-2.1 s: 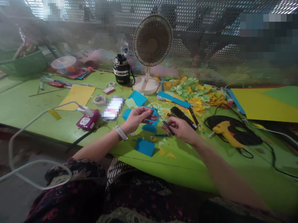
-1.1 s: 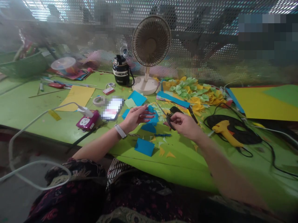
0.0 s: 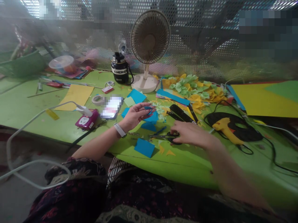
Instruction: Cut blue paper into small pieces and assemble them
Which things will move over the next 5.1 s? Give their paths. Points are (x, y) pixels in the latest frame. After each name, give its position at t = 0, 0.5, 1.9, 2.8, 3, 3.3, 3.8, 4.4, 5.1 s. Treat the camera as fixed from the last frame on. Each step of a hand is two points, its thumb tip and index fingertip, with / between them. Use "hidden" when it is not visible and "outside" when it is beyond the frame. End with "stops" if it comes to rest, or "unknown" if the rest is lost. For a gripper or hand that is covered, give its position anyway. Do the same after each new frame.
bunch of small blue paper pieces: (149, 110) (151, 110) (154, 118) (156, 118) (156, 118) (155, 119) (155, 119) (156, 118) (156, 123)
left hand: (150, 110)/(150, 105) (153, 112)/(154, 105) (150, 121)/(149, 118) (154, 119)/(157, 114) (154, 118)/(157, 114) (156, 123)/(157, 116) (156, 122)/(157, 116) (156, 122)/(157, 115) (157, 124)/(155, 123)
right hand: (173, 140)/(172, 136) (162, 125)/(164, 123) (158, 122)/(160, 123) (161, 123)/(163, 123) (161, 123)/(163, 124) (160, 125)/(161, 127) (159, 124)/(161, 126) (159, 122)/(162, 117) (159, 121)/(161, 114)

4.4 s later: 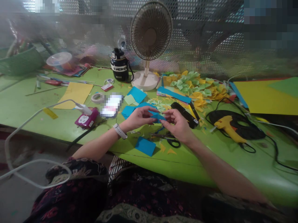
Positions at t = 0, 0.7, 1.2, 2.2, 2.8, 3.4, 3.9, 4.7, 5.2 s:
black scissors: (167, 139) (167, 139) (167, 139) (167, 139) (167, 139) (167, 139) (167, 139) (167, 139) (170, 132)
bunch of small blue paper pieces: (157, 116) (157, 121) (157, 121) (156, 126) (148, 105) (152, 110) stops
blue paper square: (146, 146) (146, 146) (146, 146) (146, 146) (145, 145) (178, 140) (177, 148) (205, 138) (205, 138)
left hand: (157, 120)/(158, 113) (158, 122)/(156, 121) (157, 122)/(155, 120) (156, 126)/(155, 123) (150, 106)/(144, 105) (152, 111)/(149, 110) stops
right hand: (160, 120)/(163, 115) (161, 120)/(162, 112) (160, 120)/(162, 113) (159, 123)/(157, 116) (146, 149)/(142, 138) (194, 138)/(191, 135) (178, 143)/(178, 134) (165, 128)/(160, 126) (175, 126)/(173, 127)

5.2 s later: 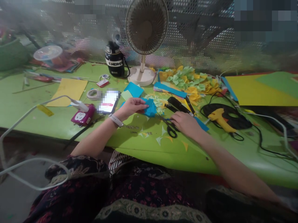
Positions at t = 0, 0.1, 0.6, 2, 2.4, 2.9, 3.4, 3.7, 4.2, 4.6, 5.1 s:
black scissors: (168, 125) (170, 125) (173, 133) stops
black stapler: (179, 106) (179, 106) (179, 108) (177, 105) (164, 123) (164, 123) (164, 126) stops
bunch of small blue paper pieces: (149, 107) (149, 106) (150, 107) (150, 111) (145, 101) (142, 118) (144, 125) (146, 119) (152, 109) (151, 111) (143, 109)
left hand: (149, 107)/(145, 105) (148, 107)/(145, 105) (148, 107)/(145, 106) (148, 111)/(146, 109) (143, 103)/(140, 101) (141, 118)/(141, 116) (144, 126)/(146, 122) (147, 118)/(147, 115) (152, 110)/(148, 110) (148, 111)/(144, 111) (141, 110)/(138, 109)
right hand: (172, 120)/(170, 121) (174, 120)/(172, 121) (180, 117)/(178, 115) (177, 108)/(176, 101) (165, 127)/(161, 120) (166, 126)/(162, 121) (149, 120)/(153, 121) (151, 117)/(155, 119) (157, 108)/(161, 113) (155, 110)/(158, 113) (168, 128)/(165, 124)

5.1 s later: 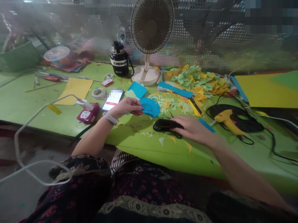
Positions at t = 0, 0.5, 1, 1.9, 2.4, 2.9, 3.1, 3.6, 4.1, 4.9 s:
black stapler: (168, 126) (159, 134) (168, 127) (167, 128) stops
bunch of small blue paper pieces: (147, 109) (148, 111) (151, 122) (154, 126) stops
left hand: (145, 109)/(141, 109) (146, 112)/(142, 110) (150, 123)/(146, 121) (157, 127)/(150, 125) stops
right hand: (171, 128)/(169, 124) (162, 138)/(159, 133) (169, 130)/(167, 125) (149, 109)/(151, 111) (149, 112)/(148, 111) (149, 112)/(148, 110) (149, 112)/(148, 111) stops

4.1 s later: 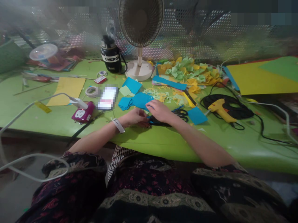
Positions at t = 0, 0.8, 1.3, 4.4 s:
black stapler: (162, 122) (163, 122) (163, 122) (154, 120)
left hand: (151, 121)/(146, 118) (151, 121)/(146, 118) (152, 121)/(146, 118) (174, 107)/(175, 104)
right hand: (146, 106)/(144, 108) (147, 105)/(144, 108) (147, 105)/(144, 108) (151, 111)/(146, 112)

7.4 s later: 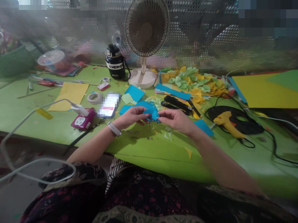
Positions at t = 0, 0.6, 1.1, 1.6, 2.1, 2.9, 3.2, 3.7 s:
bunch of small blue paper pieces: (153, 115) (154, 118) (154, 121) (152, 121) (151, 120) (154, 120) (154, 120) (152, 121)
left hand: (151, 116)/(148, 116) (154, 118)/(150, 120) (154, 128)/(153, 124) (155, 126)/(151, 124) (155, 125)/(150, 123) (156, 118)/(149, 123) (156, 124)/(149, 125) (156, 128)/(151, 124)

